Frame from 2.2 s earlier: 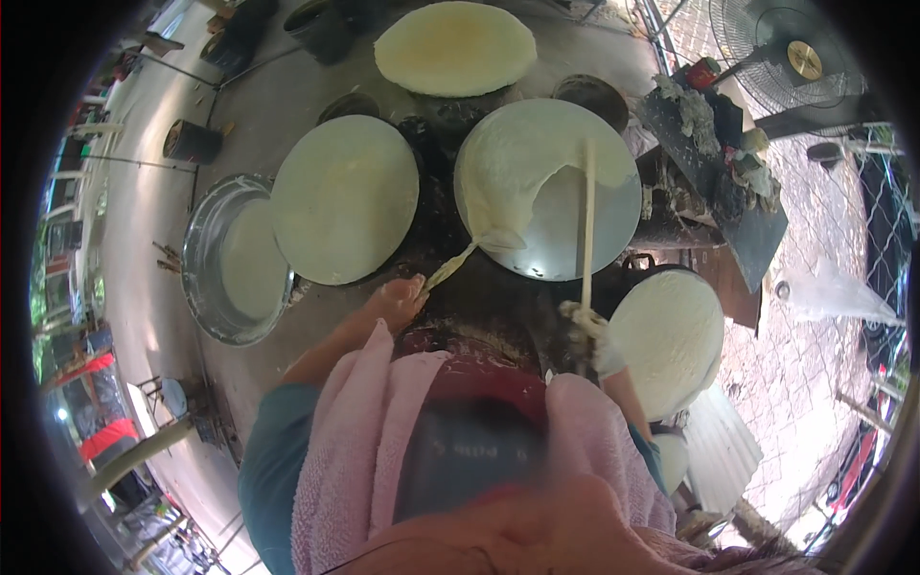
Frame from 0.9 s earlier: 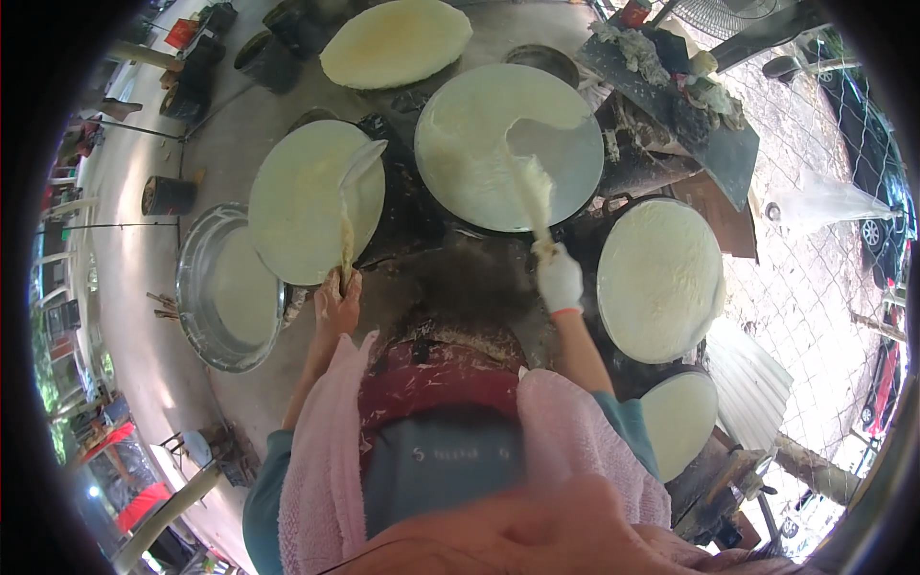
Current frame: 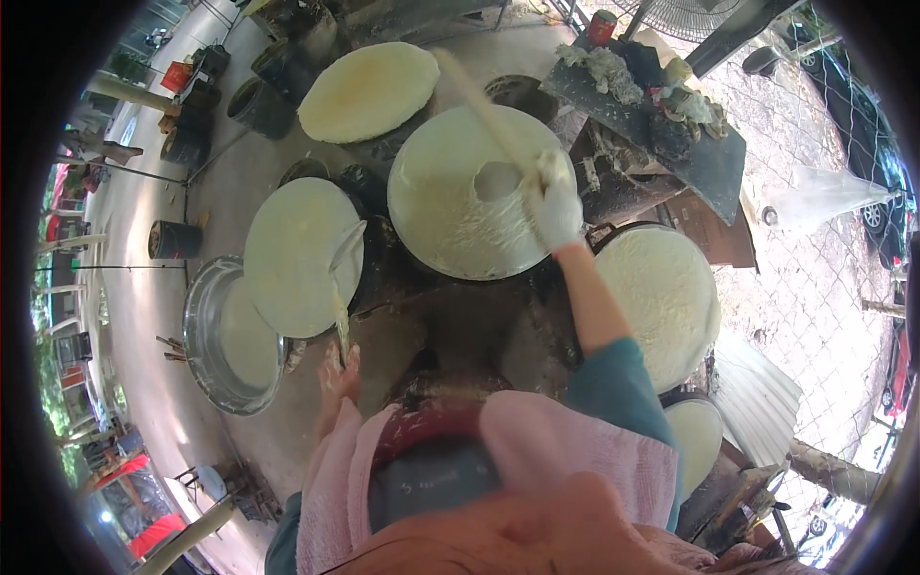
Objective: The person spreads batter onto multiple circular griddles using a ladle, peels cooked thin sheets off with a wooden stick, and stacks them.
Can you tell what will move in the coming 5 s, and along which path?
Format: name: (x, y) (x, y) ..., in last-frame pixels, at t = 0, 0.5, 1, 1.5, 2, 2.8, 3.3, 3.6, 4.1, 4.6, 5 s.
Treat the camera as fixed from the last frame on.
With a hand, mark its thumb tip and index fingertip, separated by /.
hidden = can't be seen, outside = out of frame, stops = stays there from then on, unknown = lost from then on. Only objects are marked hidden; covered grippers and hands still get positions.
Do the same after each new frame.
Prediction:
metal ladle: (339, 287) (370, 250) (415, 194) (451, 202) (383, 186) (407, 249) (359, 329) (311, 326) (250, 343) (239, 359) (234, 378)
long flat wooden stick: (496, 126) (567, 229) (533, 218) (488, 254) (508, 235) (726, 223) (709, 207) (697, 209) (494, 173) (324, 36) (270, 7)
thin round pancake sheet: (658, 302) (658, 302) (658, 302) (658, 302) (658, 302) (632, 291) (632, 268) (649, 281) (532, 322) (455, 175) (343, 16)
left hand: (357, 347)/(349, 343) (383, 325)/(382, 314) (421, 246)/(416, 255) (456, 229)/(452, 235) (357, 208)/(359, 213) (373, 291)/(396, 298) (359, 355)/(381, 357) (312, 351)/(330, 352) (262, 353)/(270, 365) (256, 374)/(268, 373) (247, 397)/(256, 390)
right hand: (538, 181)/(549, 159) (570, 286)/(564, 284) (558, 287)/(559, 273) (490, 323)/(493, 313) (484, 316)/(491, 303) (703, 308)/(721, 300) (712, 304)/(717, 285) (710, 324)/(724, 298) (647, 357)/(659, 331) (486, 43)/(497, 36) outside

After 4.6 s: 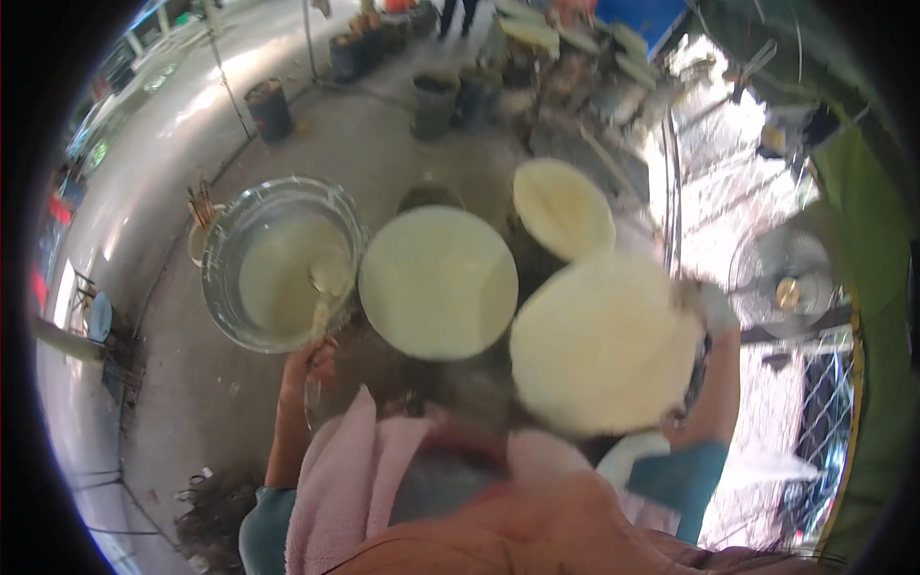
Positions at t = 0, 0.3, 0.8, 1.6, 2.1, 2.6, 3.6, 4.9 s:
metal ladle: (322, 309) (309, 322) (317, 318) (291, 290) (312, 293) (277, 348) (413, 373) (661, 441)
long flat wooden stick: (657, 220) (633, 133) (514, 219) (503, 233) (397, 342) (318, 408) (500, 487) (622, 527)
thin round pancake sheet: (604, 345) (645, 196) (564, 218) stops
left hand: (329, 338)/(342, 349) (307, 352)/(324, 354) (312, 353)/(328, 354) (287, 318)/(288, 324) (296, 305)/(298, 305) (277, 349)/(278, 358) (394, 374)/(383, 393) (630, 452)/(639, 451)
right hand: (691, 301)/(693, 298) (681, 188)/(680, 176) (560, 240)/(560, 228) (517, 299)/(523, 286) (397, 422)/(415, 407) (329, 471)/(338, 469) (435, 531)/(453, 529) (587, 537)/(586, 536)

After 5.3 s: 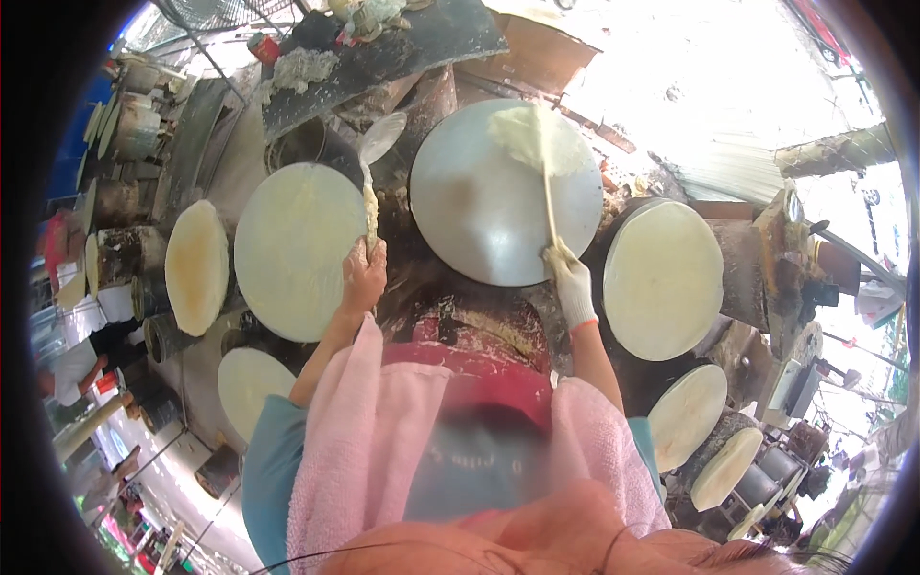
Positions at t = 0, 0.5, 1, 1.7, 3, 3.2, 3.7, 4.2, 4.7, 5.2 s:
metal ladle: (369, 187) (361, 228) (363, 256) (381, 209) (329, 273) (326, 274) (332, 300) (337, 311) (373, 296) (505, 168)
long flat wooden stick: (548, 187) (512, 177) (544, 148) (513, 192) (472, 236) (492, 223) (542, 202) (571, 157) (569, 241) (572, 256)
left hand: (383, 249)/(380, 237) (383, 283)/(378, 274) (387, 300)/(382, 298) (391, 254)/(381, 254) (348, 327)/(336, 320) (350, 331)/(340, 323) (367, 353)/(362, 346) (368, 353)/(369, 357) (397, 339)/(399, 346) (507, 191)/(503, 202)
right hand: (561, 251)/(559, 244) (562, 244)/(559, 237) (594, 216)/(588, 204) (595, 218)/(584, 204) (492, 281)/(484, 288) (504, 290)/(501, 291) (570, 270)/(569, 275) (586, 218)/(604, 207) (560, 302)/(554, 297) (571, 309)/(576, 293)

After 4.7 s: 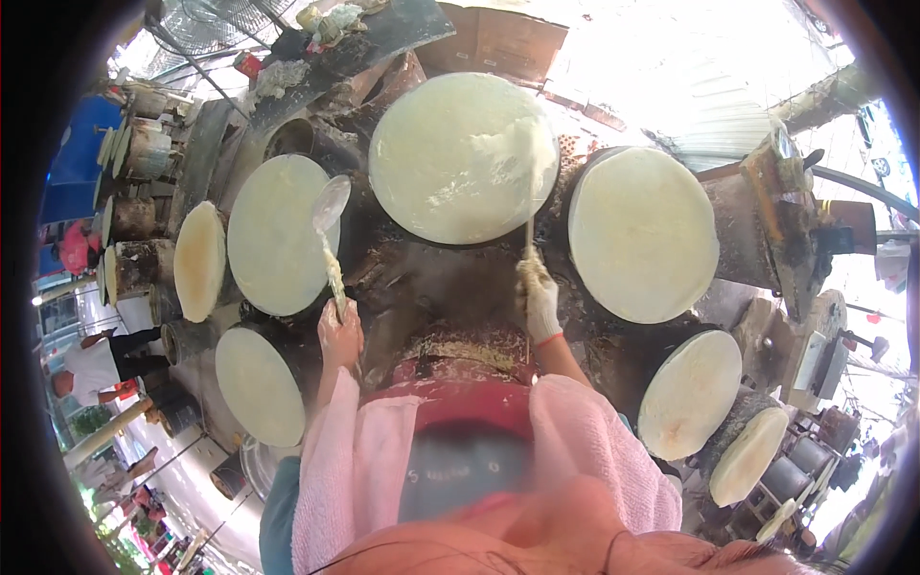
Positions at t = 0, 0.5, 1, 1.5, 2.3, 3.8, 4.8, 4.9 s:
metal ladle: (331, 259) (448, 131) (437, 186) (411, 155) (551, 188) (721, 316) (699, 282) (698, 281)
long flat wooden stick: (532, 201) (537, 216) (461, 200) (603, 259) (728, 230) (725, 440) (822, 444) (829, 440)
thin round pancake sheet: (644, 234) (644, 234) (644, 234) (644, 234) (646, 229) (691, 392) (763, 417) (768, 425)
thin round browned pancake sheet: (690, 394) (690, 394) (690, 394) (690, 394) (690, 394) (690, 394) (748, 423) (751, 432)
left hand: (353, 299)/(357, 308) (453, 152)/(451, 164) (450, 198)/(453, 207) (379, 177)/(398, 189) (507, 200)/(530, 221) (699, 313)/(703, 335) (677, 285)/(676, 305) (676, 284)/(676, 305)
right hand: (528, 264)/(524, 261) (541, 271)/(547, 256) (456, 265)/(454, 266) (579, 303)/(583, 292) (687, 274)/(700, 267) (684, 443)/(689, 447) (791, 450)/(793, 451) (799, 453)/(801, 453)

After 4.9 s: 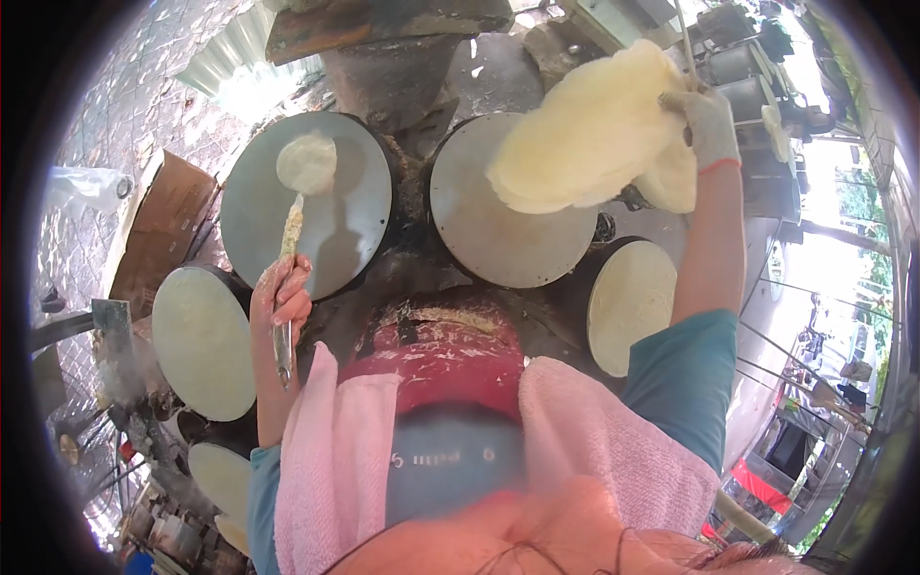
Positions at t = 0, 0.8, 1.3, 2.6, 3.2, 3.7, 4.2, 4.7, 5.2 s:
metal ladle: (293, 223) (326, 323) (353, 499) (478, 521) outside outside (416, 570) (242, 409) (307, 176)
long flat wooden stick: (686, 43) (594, 134) (489, 146) (457, 501) (412, 532) (382, 494) (343, 439) (396, 202) (364, 181)
thin round pancake sheet: (589, 129) (667, 144) (659, 145) stops
left hand: (284, 258)/(305, 263) (324, 367)/(343, 360) (373, 510)/(384, 501) (483, 517)/(489, 513) outside outside (427, 571)/(435, 563) (260, 426)/(285, 422) (321, 192)/(326, 201)
right hand: (675, 96)/(678, 93) (652, 167)/(650, 157) (556, 206)/(562, 180) (469, 490)/(454, 483) (455, 496)/(434, 496) (434, 471)/(414, 465) (414, 424)/(394, 409) (453, 273)/(453, 247) (400, 249)/(409, 228)

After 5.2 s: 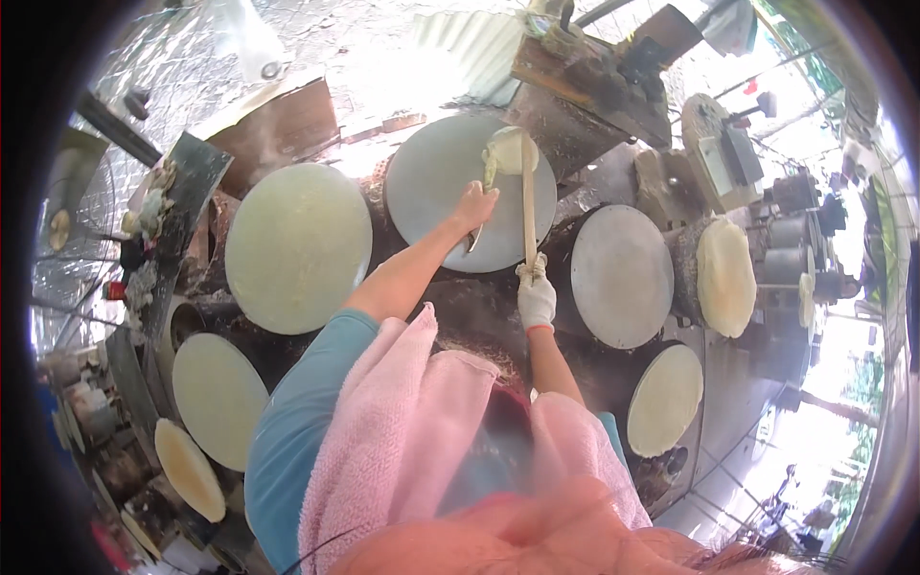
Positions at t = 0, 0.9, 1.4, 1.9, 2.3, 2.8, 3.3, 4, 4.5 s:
metal ladle: (490, 172) (335, 224) (339, 258) (344, 281) (344, 287) (345, 262) (388, 245) (325, 250) (318, 274)
long flat wooden stick: (528, 204) (527, 190) (492, 188) (504, 167) (502, 154) (471, 180) (467, 207) (427, 228) (471, 223)
left hand: (496, 192)/(491, 201) (354, 272)/(349, 266) (364, 298)/(357, 297) (378, 327)/(370, 315) (379, 327)/(363, 323) (368, 301)/(354, 297) (385, 277)/(378, 284) (333, 304)/(331, 292) (335, 332)/(334, 317)
right hand: (529, 271)/(540, 260) (539, 240)/(537, 236) (522, 228)/(517, 221) (551, 201)/(544, 192) (550, 184)/(542, 176) (538, 199)/(526, 194) (541, 219)/(531, 217) (431, 270)/(431, 271) (490, 287)/(491, 288)

